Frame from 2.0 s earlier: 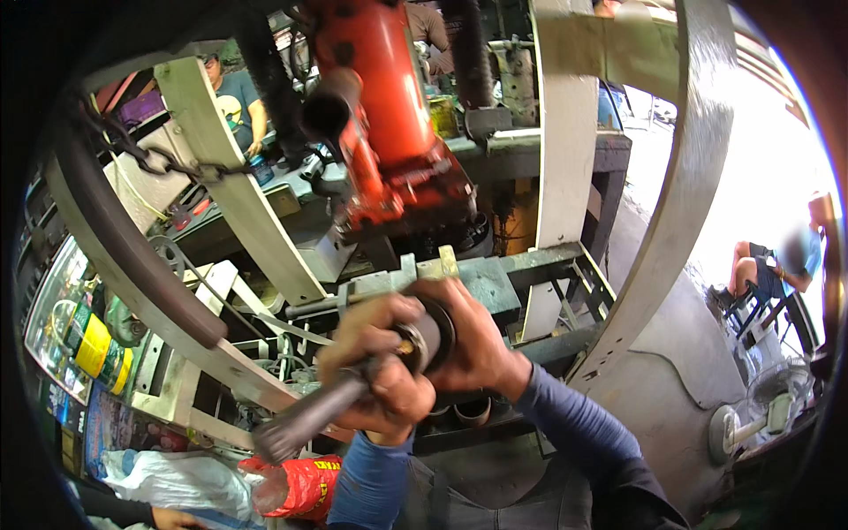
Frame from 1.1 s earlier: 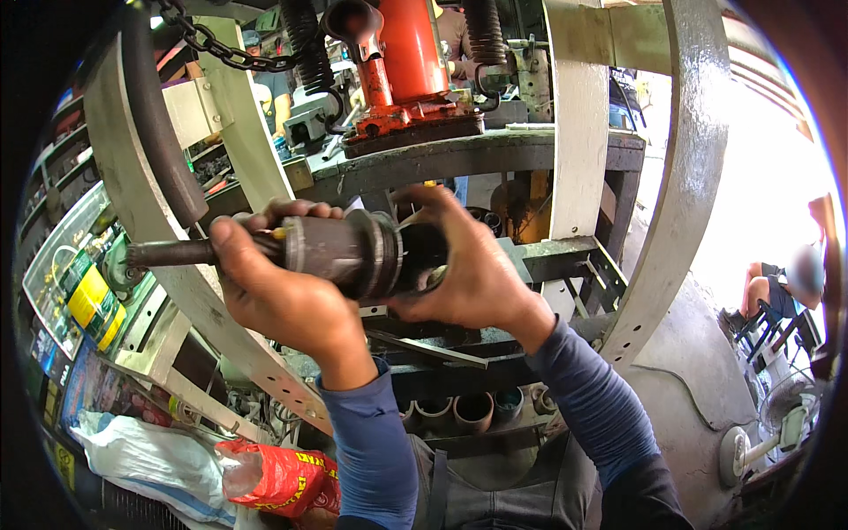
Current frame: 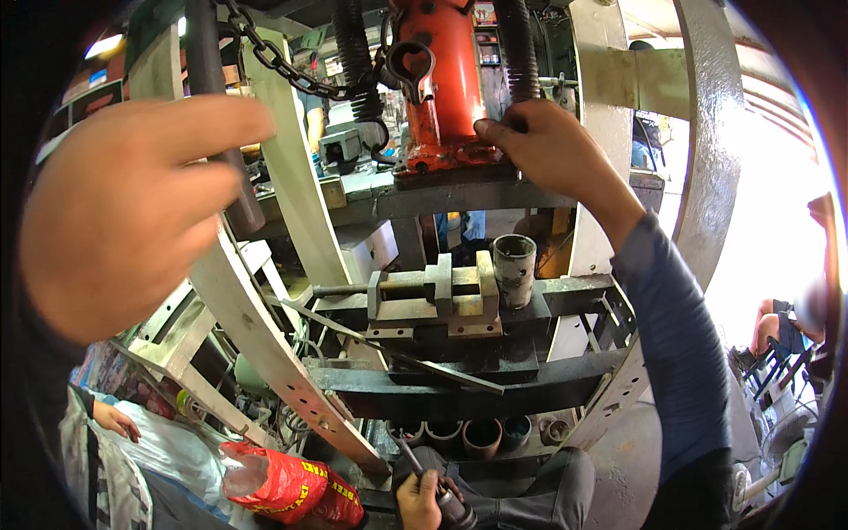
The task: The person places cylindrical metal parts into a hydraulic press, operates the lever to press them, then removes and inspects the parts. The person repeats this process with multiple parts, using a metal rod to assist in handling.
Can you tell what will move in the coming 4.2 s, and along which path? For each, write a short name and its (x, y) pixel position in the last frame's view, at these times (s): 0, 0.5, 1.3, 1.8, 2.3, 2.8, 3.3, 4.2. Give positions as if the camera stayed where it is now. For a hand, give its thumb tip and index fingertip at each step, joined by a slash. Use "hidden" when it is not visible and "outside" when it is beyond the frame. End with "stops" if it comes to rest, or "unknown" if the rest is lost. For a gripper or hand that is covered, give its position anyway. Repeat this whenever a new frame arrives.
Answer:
dark steel rod: (412, 461) (443, 465) (447, 461) (449, 458) (441, 446) (439, 440) (382, 358) (328, 194)
flanged cylindrical metal bushing: (453, 507) (468, 505) hidden hidden (467, 489) (468, 489) (439, 409) (425, 266)
hollow gray metal sleeve: (514, 270) (514, 270) (514, 270) (514, 270) (514, 270) (514, 270) (512, 268) (458, 242)
left hand: (430, 470)/(439, 484) (459, 479)/(467, 489) (458, 475)/(469, 486) (464, 475)/(471, 487) (460, 461)/(468, 470) (460, 454)/(471, 461) (417, 370)/(429, 377) (378, 201)/(392, 216)
right hand: (484, 132)/(511, 143) (480, 147)/(499, 138) (485, 131)/(511, 133) (475, 139)/(499, 134) (473, 133)/(500, 132) (480, 121)/(499, 116) (503, 286)/(524, 238) (445, 254)/(466, 218)

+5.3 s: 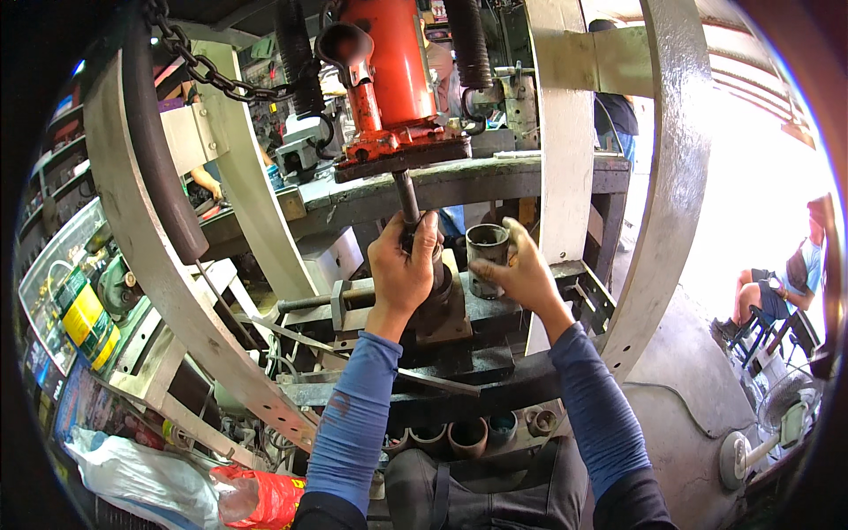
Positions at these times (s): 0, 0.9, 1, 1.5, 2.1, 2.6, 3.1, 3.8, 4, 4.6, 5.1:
dark steel rod: (408, 201) (404, 189) (412, 183) (422, 224) (416, 242) (399, 345) (445, 414) (421, 409) (418, 409) (421, 406) (403, 389)
flanged cylindrical metal bushing: (432, 282) (424, 270) (421, 268) (419, 272) (404, 270) stops
left hand: (430, 218)/(434, 230) (448, 260)/(434, 242) (445, 260)/(433, 237) (450, 258)/(427, 223) (452, 294)/(387, 238) (423, 359)/(426, 353) (459, 432)/(463, 428) (436, 426)/(442, 421) (434, 424)/(438, 419) (436, 423)/(441, 419) (423, 405)/(428, 400)
right hand: (474, 264)/(507, 220) (403, 204)/(408, 187) (411, 203)/(418, 191) (412, 184)/(418, 178) (406, 229)/(415, 227) (438, 107)/(469, 106) (438, 114)/(445, 100) (425, 118)/(448, 101) (434, 117)/(450, 100) (440, 109)/(467, 108) (465, 118)/(486, 125)

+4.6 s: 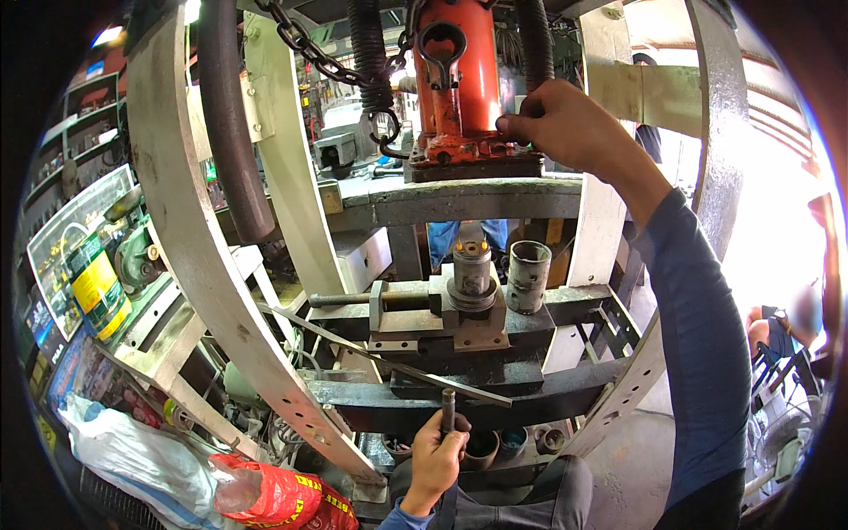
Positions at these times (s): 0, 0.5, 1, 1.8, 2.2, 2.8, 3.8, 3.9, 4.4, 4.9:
dark steel rod: (448, 413) (435, 395) (525, 370) hidden hidden hidden hidden hidden hidden hidden
flanged cylindrical metal bushing: (472, 274) (472, 274) (472, 274) (471, 273) (488, 269) (519, 297) (494, 310) (489, 300) (454, 298) (458, 299)
steel machine vise: (435, 314) (435, 314) (435, 314) (428, 317) (431, 313) (433, 306) (349, 307) (350, 307) (357, 303) (346, 311)
left hand: (461, 431)/(466, 428) (454, 413)/(458, 408) (477, 406)/(471, 378) (424, 298)/(437, 272) (458, 282)/(429, 279) (451, 280)/(425, 278) (342, 272)/(317, 285) (340, 276)/(319, 284) (349, 266)/(338, 268) (475, 305)/(451, 280)
right hand: (507, 124)/(529, 126) (538, 138)/(551, 146) (532, 325)/(522, 340) (455, 289)/(478, 268) (472, 284)/(488, 267) (502, 317)/(513, 296) (477, 327)/(490, 307) (473, 318)/(489, 302) (440, 313)/(470, 302) (543, 272)/(561, 254)

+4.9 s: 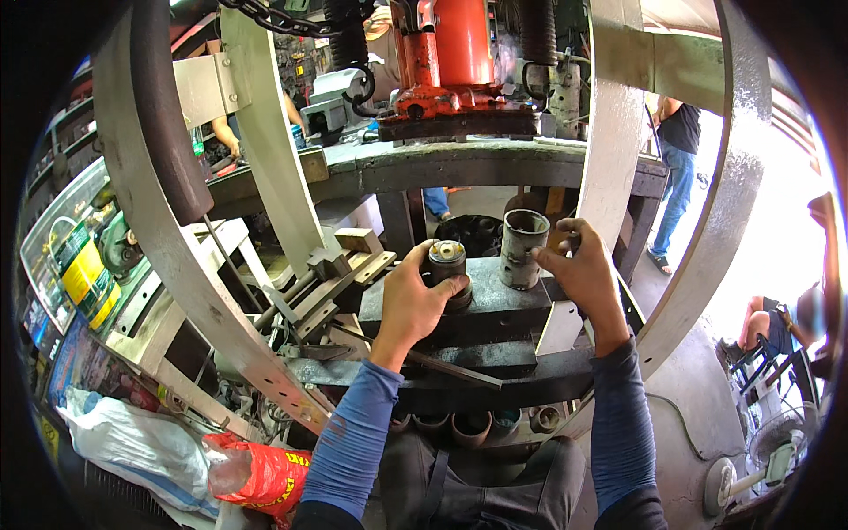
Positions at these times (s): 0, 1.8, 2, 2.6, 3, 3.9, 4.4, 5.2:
dark steel rod: hidden (453, 209) (453, 202) (378, 217) (384, 260) (416, 246) (390, 212) (418, 235)
left hand: (466, 279)/(442, 250) (461, 236)/(460, 228) (457, 231)/(460, 222) (391, 234)/(401, 228) (399, 278)/(403, 274) (428, 269)/(428, 263) (405, 229)/(405, 219) (463, 271)/(439, 245)
right hand: (543, 245)/(563, 227) (531, 177)/(531, 179) (563, 178)/(566, 187) (439, 274)/(471, 248) (454, 280)/(473, 249) (461, 278)/(472, 246) (508, 83)/(519, 66) (510, 75)/(510, 70)

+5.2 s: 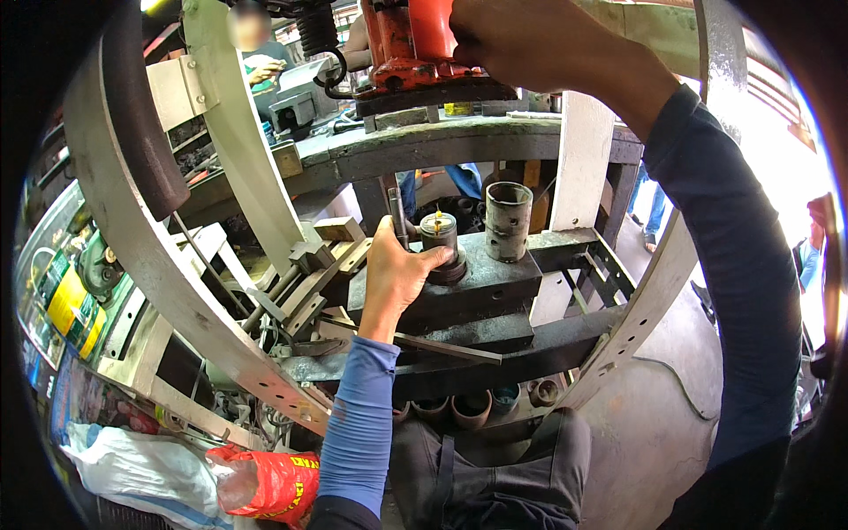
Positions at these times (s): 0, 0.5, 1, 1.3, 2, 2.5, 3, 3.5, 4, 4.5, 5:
dark steel rod: (398, 219) (404, 224) (387, 215) (399, 219) (404, 220) (411, 226) (411, 226) (411, 216) (428, 155) (409, 189) (408, 223)
flanged cylindrical metal bushing: (441, 245) (442, 247) (445, 245) (441, 247) (447, 246) (443, 247) (443, 246) (445, 239) (474, 182) (451, 215) (444, 239)
left hand: (447, 250)/(419, 227) (453, 253)/(425, 231) (437, 242)/(408, 225) (454, 251)/(418, 233) (458, 247)/(424, 228) (455, 252)/(427, 232) (457, 252)/(432, 231) (456, 240)/(437, 223) (482, 179)/(463, 170) (459, 213)/(439, 201) (454, 249)/(426, 226)
right hand: (481, 49)/(480, 44) (491, 60)/(502, 60) (483, 48)/(477, 43) (488, 53)/(484, 48) (487, 47)/(487, 44) (487, 58)/(484, 48) (484, 60)/(482, 58) (486, 56)/(492, 60) (488, 55)/(490, 54) (542, 70)/(534, 77) outside

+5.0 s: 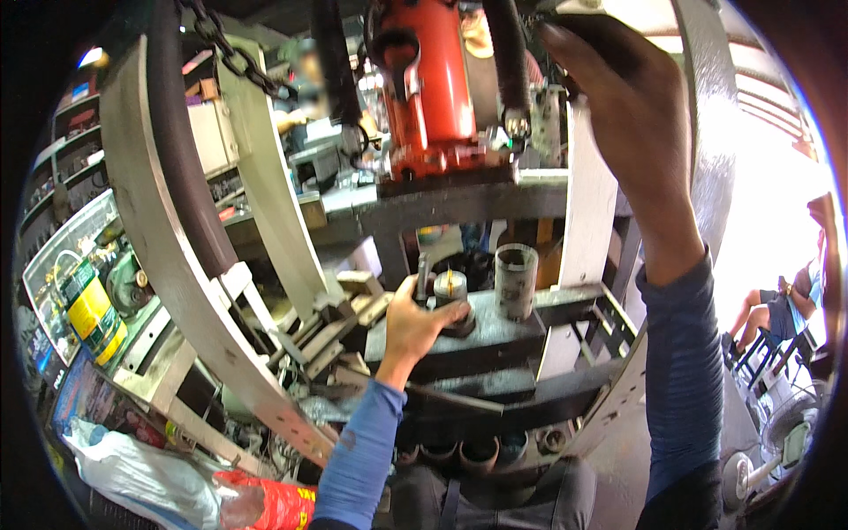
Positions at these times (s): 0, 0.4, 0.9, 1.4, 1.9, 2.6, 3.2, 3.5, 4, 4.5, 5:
dark steel rod: (421, 281) (383, 251) (434, 234) (443, 240) (435, 247) (435, 241) (435, 236) (441, 236) stops
orange jack pump lever socket: (398, 53) (379, 72) (376, 60) (383, 36) (377, 58) (374, 63) (379, 43) (365, 36) (396, 43) (379, 55) (387, 30)
left hand: (463, 306)/(438, 283) (397, 256)/(401, 251) (444, 239)/(444, 233) (455, 245)/(453, 237) (452, 244)/(454, 238) (445, 246)/(450, 240) (446, 249)/(444, 246) (438, 249)/(444, 242) (451, 246)/(459, 242) (445, 246)/(452, 244) (456, 244)/(459, 250)
right hand: (552, 36)/(552, 27) (353, 97)/(374, 41) (361, 73)/(362, 52) (380, 56)/(377, 16) (356, 71)/(378, 32) (366, 87)/(377, 55) (377, 61)/(394, 30) (375, 75)/(381, 14) (377, 61)/(404, 34) (368, 73)/(376, 39) (379, 50)/(396, 16)

